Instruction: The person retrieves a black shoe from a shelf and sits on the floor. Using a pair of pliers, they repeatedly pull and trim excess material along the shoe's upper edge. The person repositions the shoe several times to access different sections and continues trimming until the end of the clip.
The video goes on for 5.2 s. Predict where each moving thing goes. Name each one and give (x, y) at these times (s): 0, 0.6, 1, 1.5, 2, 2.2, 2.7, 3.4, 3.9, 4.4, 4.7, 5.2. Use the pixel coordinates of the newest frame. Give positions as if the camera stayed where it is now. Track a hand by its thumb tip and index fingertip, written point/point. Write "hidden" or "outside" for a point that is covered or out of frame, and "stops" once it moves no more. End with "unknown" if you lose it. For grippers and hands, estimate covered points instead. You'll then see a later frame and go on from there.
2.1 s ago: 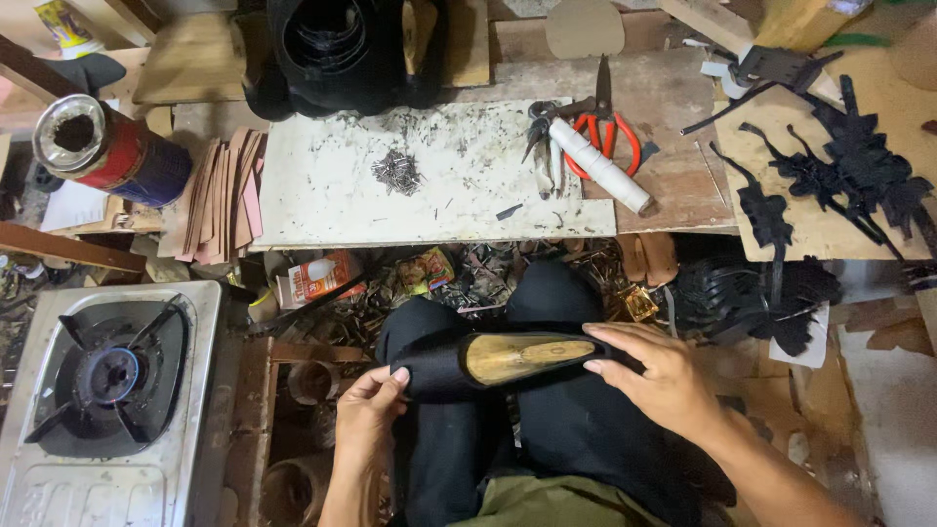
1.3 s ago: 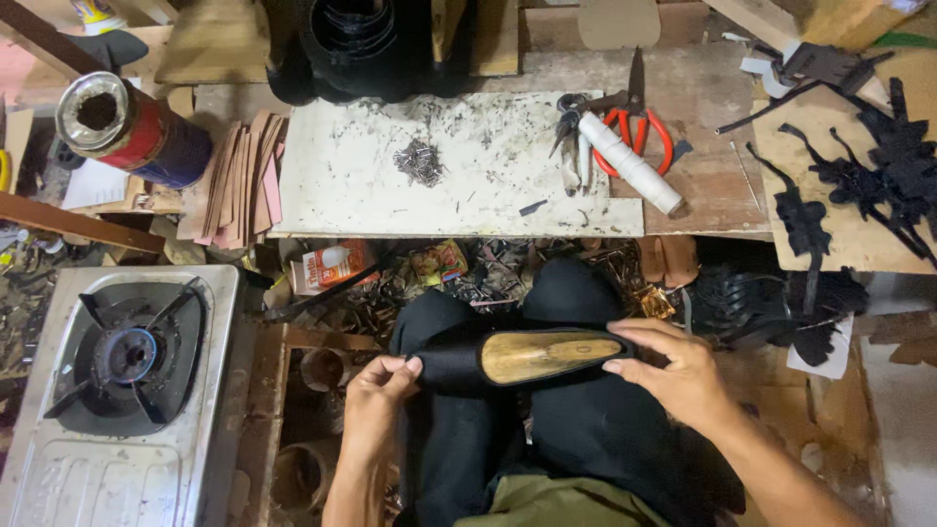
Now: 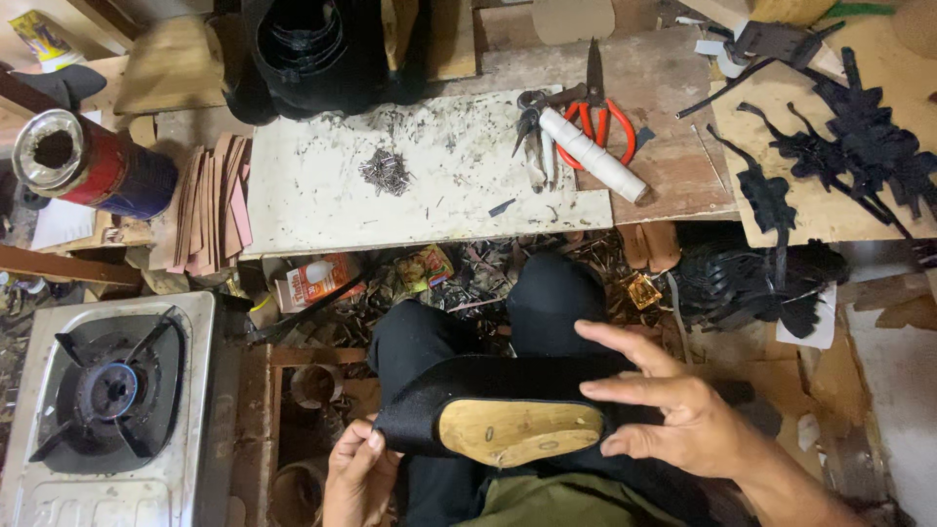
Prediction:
black shoe on wooden last: (501, 410) (507, 380) (509, 347) (518, 352) (484, 410) (483, 418) (470, 411) (474, 399) (478, 396) (504, 437) (524, 441) (528, 444)
white-handled pliers: (537, 138) (537, 138) (537, 138) (537, 138) (537, 138) (537, 138) (537, 138) (546, 126) (552, 117) (553, 400) (565, 413) (579, 409)
hammer with white wrapped handle: (581, 148) (581, 148) (581, 148) (581, 148) (581, 148) (581, 148) (564, 125) (466, 115) (473, 133) stops
left hand: (375, 432)/(378, 436) (383, 412)/(383, 415) (405, 382)/(404, 387) (440, 413)/(445, 410) (457, 396)/(452, 341) (455, 376)/(463, 349) (436, 368)/(444, 354) (449, 367)/(451, 349) (451, 359)/(450, 344) (491, 385)/(481, 354) (518, 416)/(510, 376) (525, 415)/(517, 379)
right hand: (610, 458)/(585, 391) (618, 393)/(591, 358) (608, 314)/(608, 285) (475, 420)/(471, 390) (493, 372)/(487, 333) (477, 376)/(475, 352) (571, 145)/(576, 108) (483, 117)/(497, 105) (544, 96)/(549, 85) (556, 417)/(572, 425) (574, 423)/(577, 429) (579, 423)/(607, 437)

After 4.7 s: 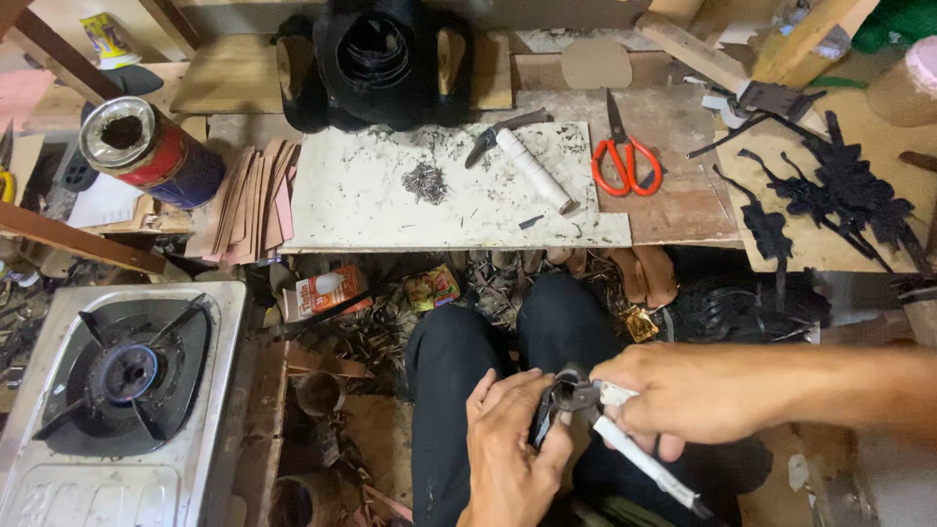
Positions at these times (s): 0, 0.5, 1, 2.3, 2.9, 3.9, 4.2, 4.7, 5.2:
black shoe on wooden last: (564, 446) (569, 449) (542, 428) (527, 445) (516, 419) (480, 369) (465, 371) (459, 379) (521, 447)
white-handled pliers: (608, 417) (618, 415) (568, 382) (548, 398) (551, 419) hidden hidden hidden hidden
left hand: (558, 422)/(550, 383) (565, 421)/(558, 385) (536, 393)/(528, 343) (507, 403)/(505, 356) (488, 400)/(484, 350) (418, 372)/(434, 340) (417, 379)/(419, 348) (415, 386)/(416, 351) (484, 466)/(491, 401)
right hand: (621, 423)/(621, 431) (624, 425)/(650, 440) (578, 402)/(586, 389) (553, 420)/(562, 422) (561, 441)/(571, 435) (535, 420)/(541, 364) (530, 419)/(530, 366) (548, 439)/(545, 394) (577, 426)/(568, 405)

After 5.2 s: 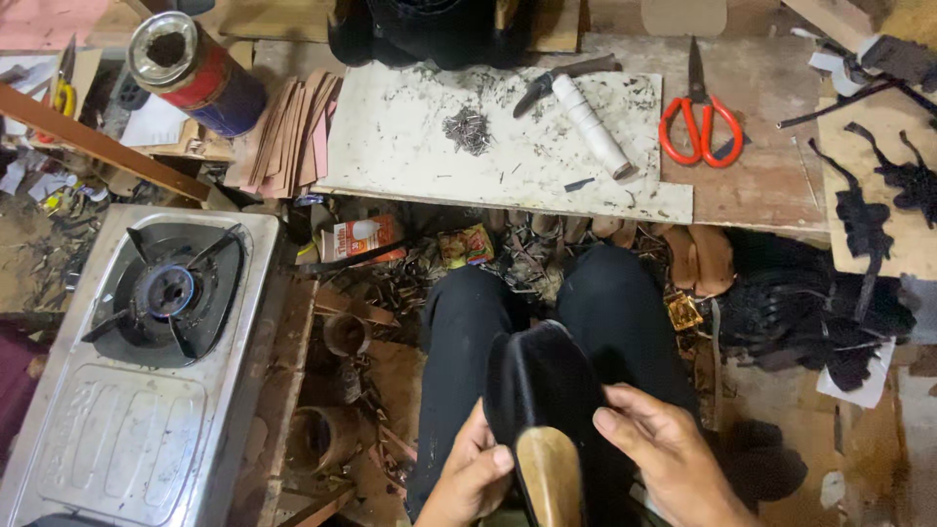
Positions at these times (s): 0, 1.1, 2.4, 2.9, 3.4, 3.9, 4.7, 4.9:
black shoe on wooden last: (546, 432) (573, 452) (560, 345) (554, 351) (548, 341) (553, 347) (548, 350) (540, 352)
white-handled pliers: hidden (662, 501) (649, 466) (636, 365) (624, 325) (638, 347) (666, 345) (649, 376)
left hand: (505, 449)/(520, 380) (521, 421)/(553, 399) (601, 374)/(579, 317) (608, 375)/(585, 339) (599, 359)/(582, 325) (600, 373)/(590, 334) (594, 372)/(580, 334) (600, 386)/(592, 352)
right hand: (610, 420)/(603, 395) (634, 429)/(626, 424) (656, 516)/(647, 446) (653, 394)/(617, 359) (624, 335)/(625, 318) (641, 375)/(645, 368) (658, 344)/(640, 369) (634, 378)/(629, 401)

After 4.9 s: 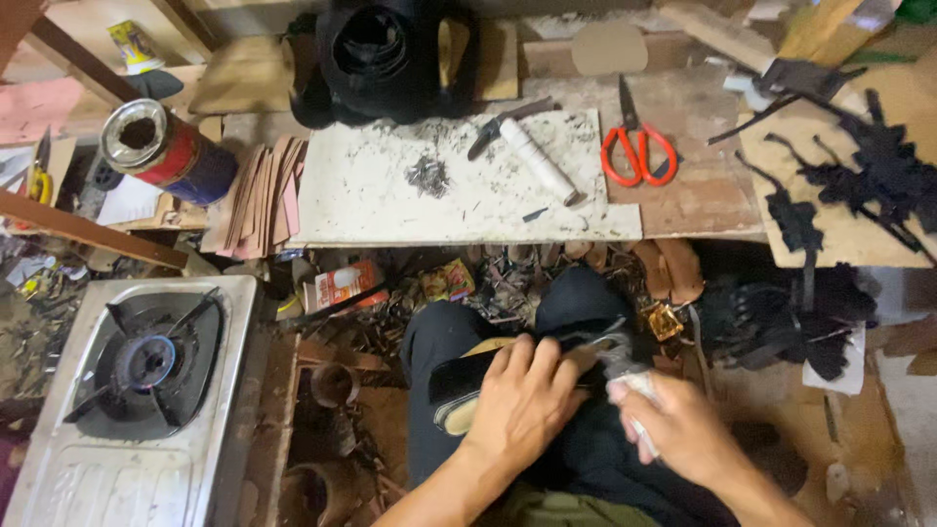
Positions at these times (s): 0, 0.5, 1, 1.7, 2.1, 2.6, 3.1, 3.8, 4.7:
black shoe on wooden last: (520, 373) (498, 326) (506, 331) (505, 324) (505, 322) (504, 329) (515, 335) (462, 405) (554, 396)
white-handled pliers: (628, 384) (627, 382) (510, 416) (509, 394) (502, 388) (522, 400) (533, 443) (540, 393) (597, 356)
left hand: (581, 400)/(569, 367) (474, 320)/(444, 289) (458, 407)/(450, 374) (457, 391)/(452, 357) (466, 366)/(457, 342) (460, 403)/(451, 338) (472, 441)/(472, 369) (395, 458)/(417, 395) (561, 365)/(545, 321)
right hand: (614, 387)/(614, 412) (626, 392)/(603, 381) (514, 428)/(506, 416) (516, 407)/(512, 384) (518, 404)/(525, 395) (519, 410)/(532, 408) (537, 451)/(525, 449) (576, 410)/(538, 386) (598, 373)/(586, 360)

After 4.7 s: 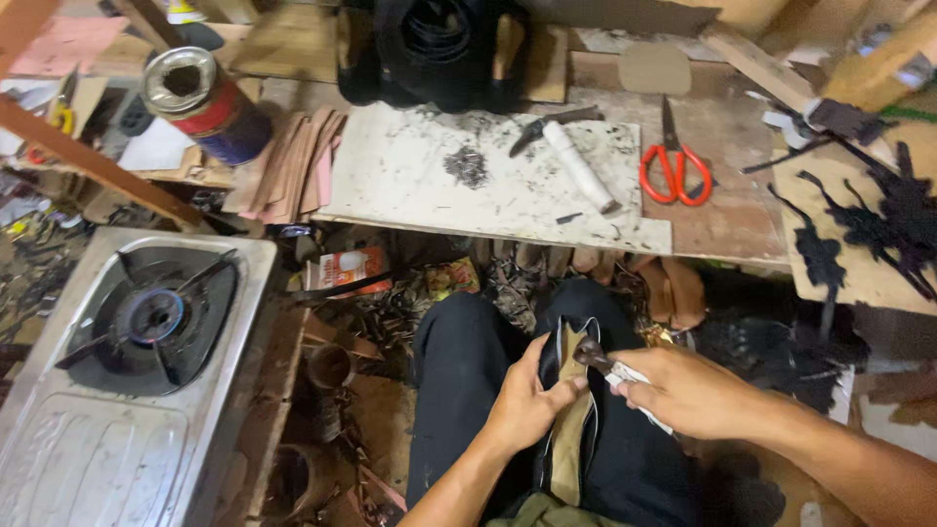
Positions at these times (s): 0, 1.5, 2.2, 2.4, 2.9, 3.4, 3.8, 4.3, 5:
black shoe on wooden last: (570, 410) (589, 423) (586, 419) (583, 415) (589, 421) (585, 421) (588, 421) (589, 425) (588, 429)
white-handled pliers: (618, 375) (613, 389) (606, 388) (611, 390) (645, 390) (635, 399) (618, 389) (630, 391) (648, 397)
left hand: (581, 380)/(566, 334) (595, 403)/(574, 331) (595, 404)/(575, 331) (589, 390)/(584, 335) (599, 390)/(583, 339) (590, 378)/(582, 336) (588, 372)/(587, 335) (595, 376)/(598, 338) (601, 379)/(592, 341)
right hand: (618, 393)/(604, 378) (665, 416)/(617, 361) (669, 423)/(619, 361) (673, 434)/(622, 361) (675, 423)/(636, 366) (649, 427)/(622, 367) (656, 431)/(629, 367) (667, 431)/(633, 366) (660, 429)/(634, 365)

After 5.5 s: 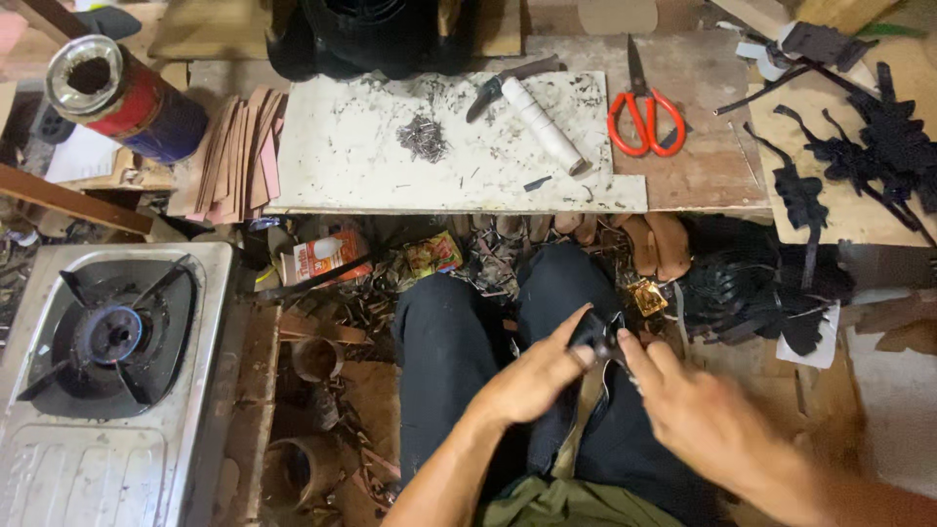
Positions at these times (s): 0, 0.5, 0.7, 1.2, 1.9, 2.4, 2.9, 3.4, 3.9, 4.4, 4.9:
black shoe on wooden last: (578, 395) (584, 406) (580, 405) (579, 400) (579, 410) (570, 408) (556, 400) (548, 395) (537, 384) (540, 390) (536, 379)
white-handled pliers: (613, 348) (641, 363) (630, 356) (605, 352) (630, 368) (600, 359) (590, 433) (594, 444) stops
hammer with white wrapped handle: (537, 117) (537, 117) (537, 117) (537, 117) (537, 117) (537, 117) (537, 117) (538, 119) (595, 190) (597, 338) (569, 321)
left hand: (584, 345)/(585, 306) (593, 343)/(589, 316) (592, 348)/(588, 315) (584, 334)/(587, 317) (594, 349)/(587, 319) (591, 323)/(584, 337) (554, 324)/(555, 321) (542, 319)/(545, 310) (537, 322)/(539, 311) (540, 327)/(538, 305) (483, 277)/(535, 288)
right hand: (648, 395)/(625, 329) (657, 395)/(636, 343) (664, 399)/(636, 333) (619, 393)/(618, 332) (654, 410)/(638, 342) (619, 406)/(618, 343) (600, 461)/(595, 395) (557, 191)/(563, 151) (591, 234)/(597, 180) (584, 357)/(588, 338) (572, 349)/(569, 318)

